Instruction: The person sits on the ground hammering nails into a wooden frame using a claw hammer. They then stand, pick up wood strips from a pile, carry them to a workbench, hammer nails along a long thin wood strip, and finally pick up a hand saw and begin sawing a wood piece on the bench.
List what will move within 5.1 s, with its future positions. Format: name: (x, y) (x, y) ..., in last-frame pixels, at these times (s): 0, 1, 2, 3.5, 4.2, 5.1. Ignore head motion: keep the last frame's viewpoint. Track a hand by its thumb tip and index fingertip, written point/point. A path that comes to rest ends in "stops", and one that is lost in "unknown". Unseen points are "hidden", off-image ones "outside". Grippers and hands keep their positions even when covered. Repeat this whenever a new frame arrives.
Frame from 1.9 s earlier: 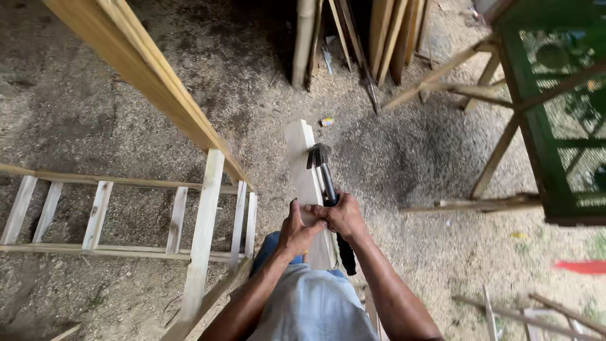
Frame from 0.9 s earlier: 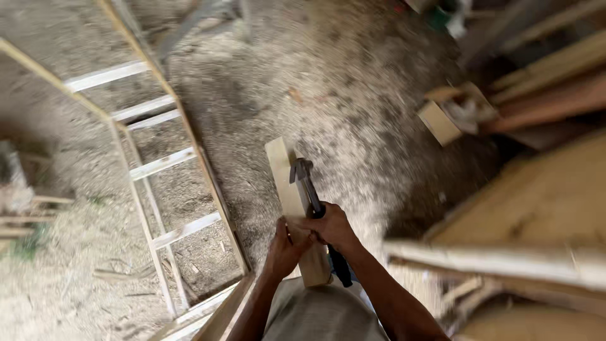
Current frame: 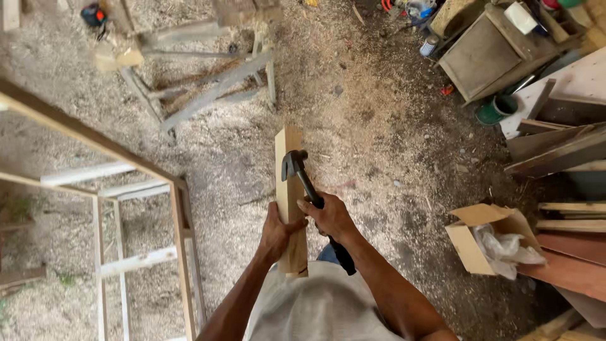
black claw hammer: (316, 202) (292, 3) outside outside stops
stack of short wood pieces: (291, 199) (270, 12) outside outside stops
left hand: (305, 220)/(287, 207) (285, 25)/(267, 30) outside outside outside outside
right hand: (300, 204)/(305, 207) (289, 8)/(292, 10) outside outside outside outside

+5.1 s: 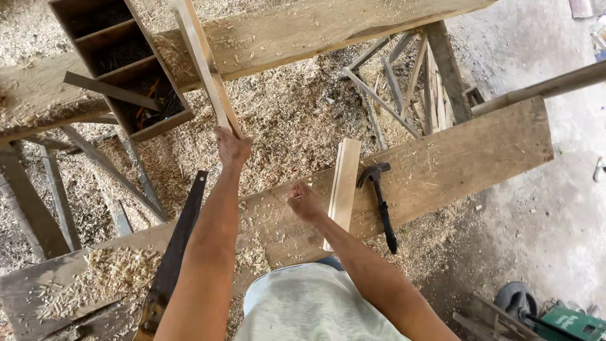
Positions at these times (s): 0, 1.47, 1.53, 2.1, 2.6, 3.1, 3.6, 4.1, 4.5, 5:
bundle of thin wood strips: (204, 59) (193, 124) (193, 124) (193, 124) hidden hidden hidden hidden hidden hidden
hand saw: (174, 258) (183, 264) (180, 266) (110, 309) hidden hidden hidden hidden hidden hidden
left hand: (249, 140)/(216, 123) (198, 292)/(162, 298) (191, 290)/(163, 299) (127, 338)/(102, 339) outside outside outside outside outside outside
right hand: (285, 197)/(289, 188) (211, 297)/(211, 280) (211, 298)/(211, 282) outside outside outside outside outside outside outside

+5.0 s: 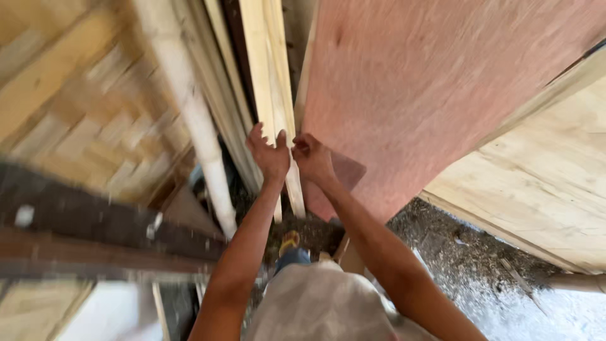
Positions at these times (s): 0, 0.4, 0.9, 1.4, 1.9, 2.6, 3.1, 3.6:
long thin wood strip: (259, 76) (270, 59) (288, 93) (420, 190) outside outside outside outside
left hand: (284, 139)/(261, 130) (283, 91)/(255, 82) (290, 113)/(284, 103) (406, 216)/(414, 206) outside outside outside unknown
right hand: (296, 152)/(297, 146) (286, 106)/(289, 100) (294, 103)/(304, 95) (416, 204)/(418, 199) outside outside outside outside

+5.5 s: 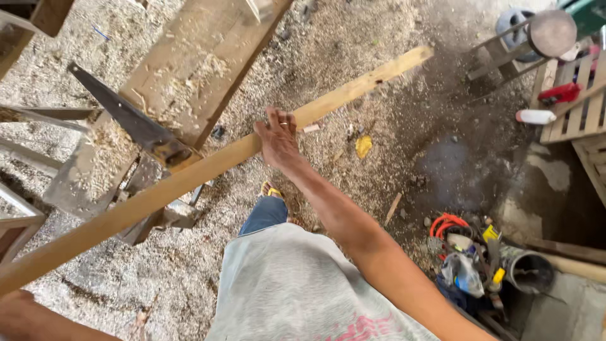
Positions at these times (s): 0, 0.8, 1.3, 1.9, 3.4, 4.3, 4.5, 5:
short wood piece: hidden hidden hidden hidden (242, 17) (145, 30) (151, 42) (147, 34)
long thin wood strip: (208, 169) (183, 110) (190, 82) (165, 103) (185, 41) (142, 81) stops
right hand: (264, 139)/(250, 121) (199, 89)/(182, 75) (201, 43)/(192, 40) (204, 12)/outside (275, 1)/(259, 0) (176, 27)/(134, 7) (181, 59)/(137, 17) (169, 42)/(152, 11)

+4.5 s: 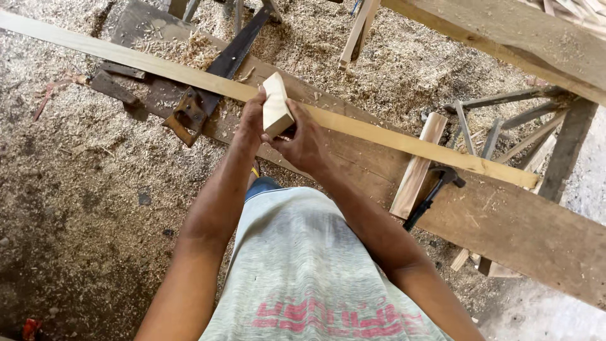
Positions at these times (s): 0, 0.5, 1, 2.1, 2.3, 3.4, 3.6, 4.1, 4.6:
short wood piece: (276, 104) (283, 99) (284, 99) (285, 101) (282, 102) (326, 150) stops
long thin wood strip: (246, 94) (246, 94) (246, 94) (246, 94) (246, 94) (246, 94) (288, 108) (299, 113) (272, 113)
left hand: (266, 77)/(286, 80) (269, 81)/(283, 84) (270, 81)/(283, 86) (265, 77)/(281, 87) (270, 82)/(279, 91) (285, 103)/(282, 106) (297, 118)/(305, 99) (295, 117)/(305, 101) (243, 110)/(257, 89)
right hand: (259, 138)/(291, 91) (272, 126)/(301, 105) (274, 126)/(302, 110) (279, 123)/(300, 115) (279, 118)/(300, 112) (327, 152)/(330, 144) (325, 154)/(332, 142) (374, 145)/(384, 115) (323, 147)/(337, 124)

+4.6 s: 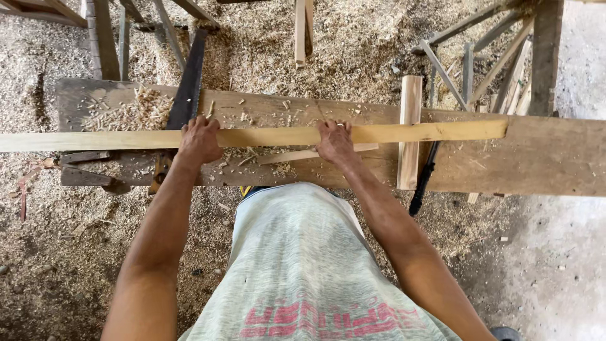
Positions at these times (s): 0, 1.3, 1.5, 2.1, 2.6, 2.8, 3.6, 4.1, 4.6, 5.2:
long thin wood strip: (246, 137) (211, 148) stops
left hand: (217, 147)/(221, 120) outside outside outside outside outside outside outside outside outside
right hand: (308, 149)/(313, 121) outside outside outside outside outside outside outside outside outside

